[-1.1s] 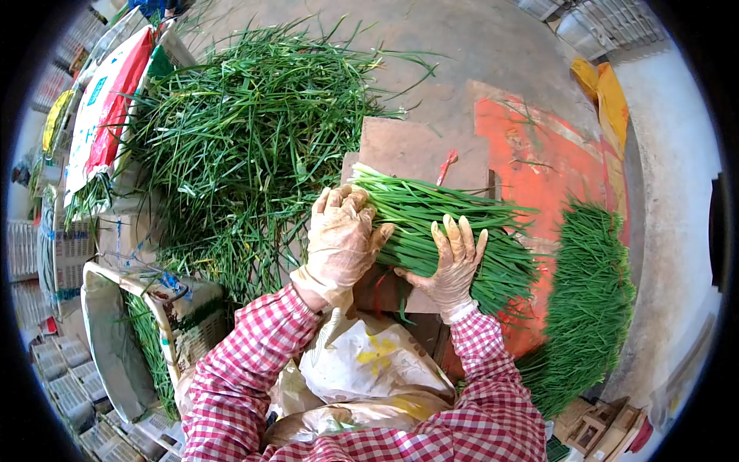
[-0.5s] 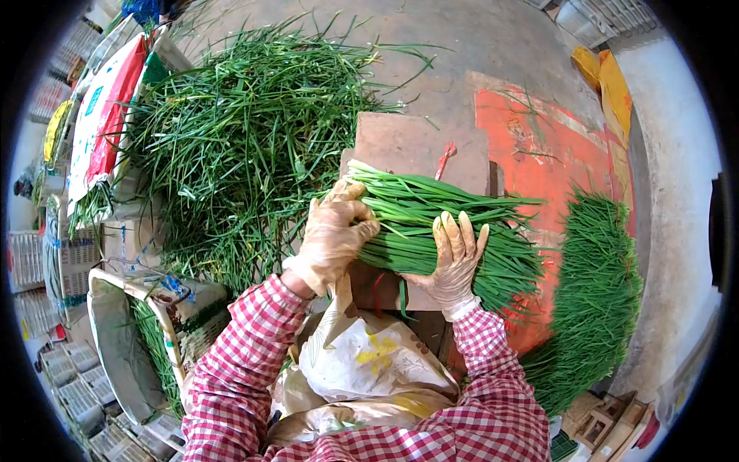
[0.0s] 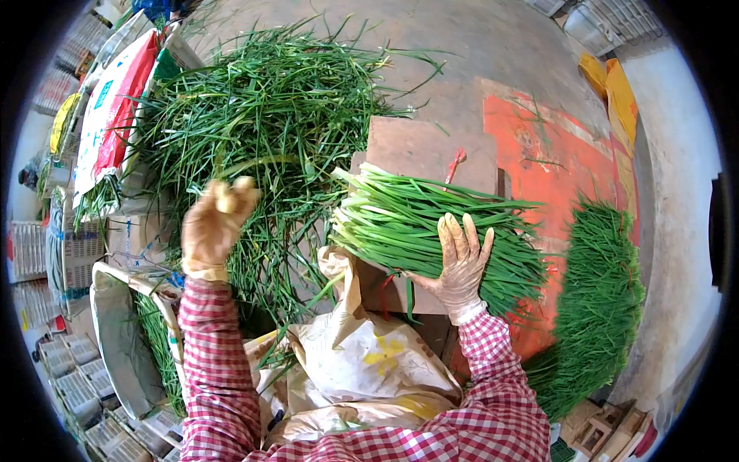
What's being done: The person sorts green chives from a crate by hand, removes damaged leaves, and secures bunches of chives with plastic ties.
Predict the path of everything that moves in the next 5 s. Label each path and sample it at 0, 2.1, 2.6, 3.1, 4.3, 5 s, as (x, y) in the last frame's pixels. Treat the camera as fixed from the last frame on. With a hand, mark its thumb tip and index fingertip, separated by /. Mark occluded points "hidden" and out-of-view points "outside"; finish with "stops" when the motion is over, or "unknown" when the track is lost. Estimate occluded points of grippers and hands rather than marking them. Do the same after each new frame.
white plastic crate with liner: (150, 341) (150, 341) (150, 341) (150, 341) (150, 341) (180, 332)
left hand: (206, 187)/(218, 193) (410, 242)/(426, 206) (427, 196)/(408, 190) (415, 253)/(429, 227) (75, 376)/(75, 359) (197, 449)/(204, 454)
right hand: (409, 271)/(443, 220) (422, 246)/(448, 193) (410, 247)/(432, 191) (426, 256)/(429, 211) (406, 254)/(419, 207) (196, 244)/(189, 204)

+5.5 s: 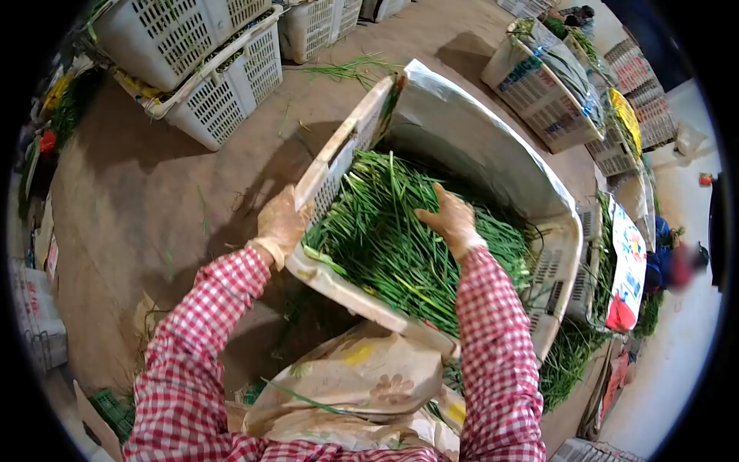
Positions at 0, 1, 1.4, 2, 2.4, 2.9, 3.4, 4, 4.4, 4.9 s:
white plastic crate with liner: (433, 210) (441, 215) (447, 221) (451, 235) stops
bunch of green chives: hidden (420, 214) (514, 248) (540, 438) outside (434, 461) (439, 459) (439, 445) (434, 432) (420, 428)
left hand: (311, 204)/(296, 198) (308, 205)/(294, 194) (307, 204)/(290, 195) (330, 172)/(304, 137) outside outside/(415, 454) (416, 441)/(421, 438) (421, 446)/(424, 444) (402, 435)/(409, 429) (371, 435)/(387, 429)
right hand: (419, 214)/(440, 183) (361, 211)/(363, 205) (543, 215)/(550, 202) (598, 442)/(608, 424) outside (526, 460)/(525, 451) outside/(492, 447) (501, 460)/(510, 445) outside/(488, 455) (556, 453)/(567, 447)

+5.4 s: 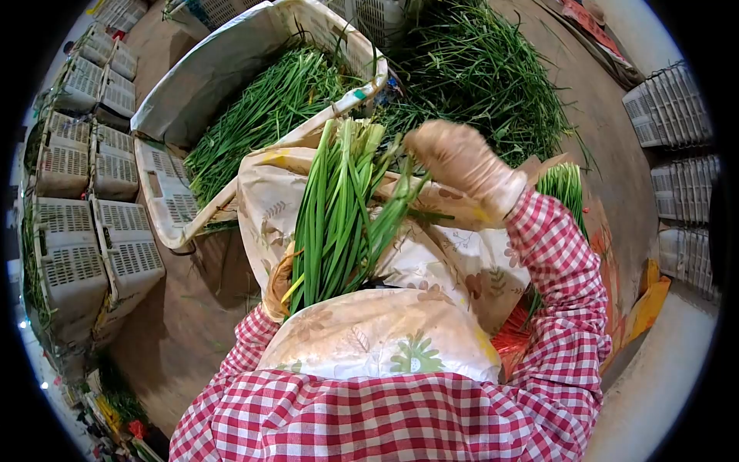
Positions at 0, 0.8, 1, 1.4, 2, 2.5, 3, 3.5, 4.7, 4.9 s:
bunch of green chives: (341, 217) (328, 218) (332, 218) (340, 217) (325, 218) (328, 221) (365, 221) (343, 210) (330, 226) (325, 225)
left hand: (301, 269)/(306, 246) (263, 256)/(283, 237) (258, 254)/(296, 234) (260, 267)/(302, 246) (250, 254)/(298, 233) (286, 278)/(306, 244) (325, 256)/(320, 196) (325, 252)/(338, 223) (288, 256)/(310, 242) (284, 254)/(307, 239)
right hand: (420, 144)/(413, 142) (521, 67)/(529, 58) (408, 136)/(404, 103) (364, 176)/(353, 163) (393, 209)/(390, 197) (508, 129)/(473, 125) (420, 158)/(360, 154) (478, 149)/(450, 135) (403, 150)/(403, 157) (502, 74)/(510, 63)

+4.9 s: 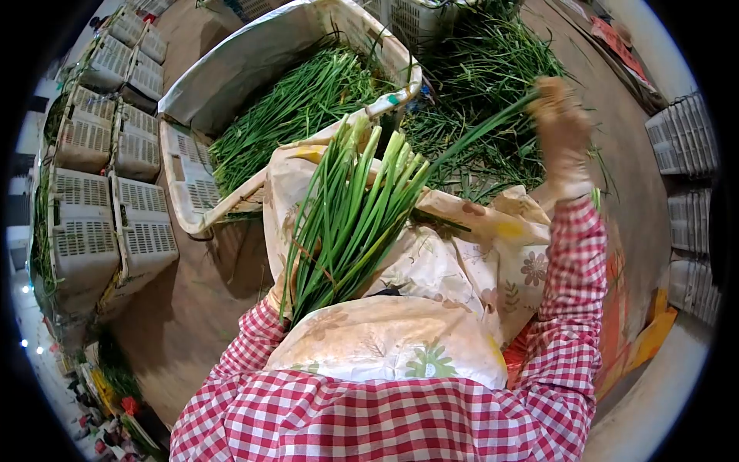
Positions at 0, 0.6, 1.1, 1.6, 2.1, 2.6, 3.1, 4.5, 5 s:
bunch of green chives: (350, 225) (341, 221) (341, 215) (352, 218) (368, 220) (352, 214) (349, 199) (392, 216) (394, 229)
left hand: (306, 250)/(329, 237) (305, 251)/(328, 238) (309, 251)/(332, 234) (295, 243)/(329, 228) (294, 238)/(331, 223) (277, 233)/(322, 214) (276, 230)/(333, 199) (365, 258)/(372, 227) (359, 262)/(369, 242)
right hand: (534, 92)/(542, 82) (450, 137)/(438, 128) (363, 190)/(376, 170) (516, 60)/(511, 53) (388, 163)/(381, 159) (583, 30)/(588, 34) (368, 203)/(387, 211) (499, 79)/(487, 75) (416, 117)/(432, 124)

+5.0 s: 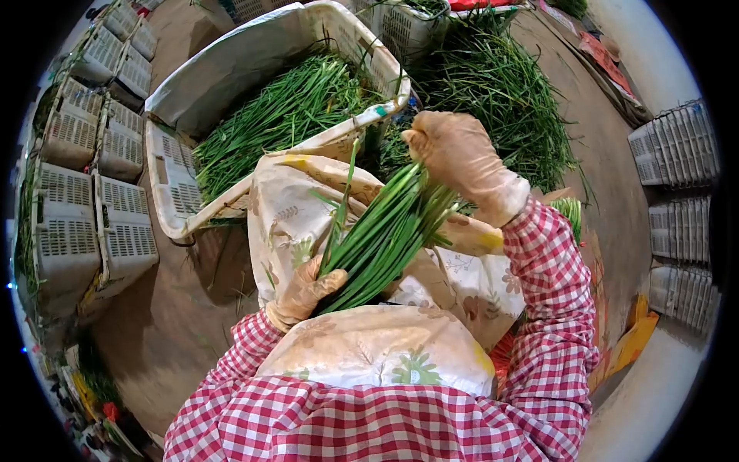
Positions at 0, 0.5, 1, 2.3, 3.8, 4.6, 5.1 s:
bunch of green chives: (381, 240) (375, 225) (365, 235) (348, 232) (359, 225) (379, 225) (382, 229)
left hand: (346, 273)/(356, 253) (327, 256)/(351, 242) (316, 245)/(348, 246) (287, 249)/(320, 234) (307, 271)/(330, 258) (342, 283)/(346, 250) (355, 282)/(359, 241)
right hand: (407, 132)/(422, 139) (472, 120)/(463, 123) (404, 174)/(398, 164) (471, 201)/(469, 182) (574, 69)/(576, 82) (430, 161)/(417, 167) (558, 46)/(564, 48)

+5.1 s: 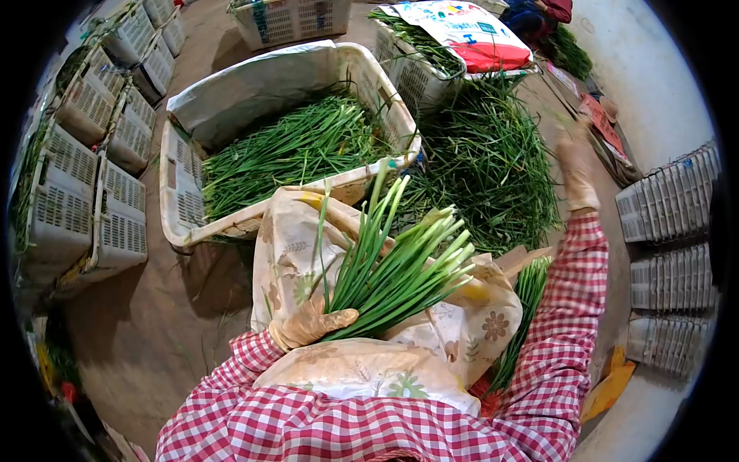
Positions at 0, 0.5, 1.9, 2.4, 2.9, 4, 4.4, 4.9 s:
bunch of green chives: (387, 271) (390, 277) (376, 268) (364, 258) (423, 221) (485, 270) (496, 272) (444, 272)
left hand: (359, 315)/(364, 280) (357, 316)/(360, 285) (328, 259)/(368, 265) (322, 248)/(357, 256) (423, 247)/(428, 222) (434, 200)/(427, 234) (445, 219)/(433, 196) (455, 181)/(478, 154)
right hand: (558, 121)/(563, 122) (432, 239)/(434, 213) (459, 268)/(462, 265) (606, 172)/(609, 155) (412, 257)/(411, 230) (487, 289)/(473, 270) (489, 294)/(487, 267) (455, 288)/(430, 261)

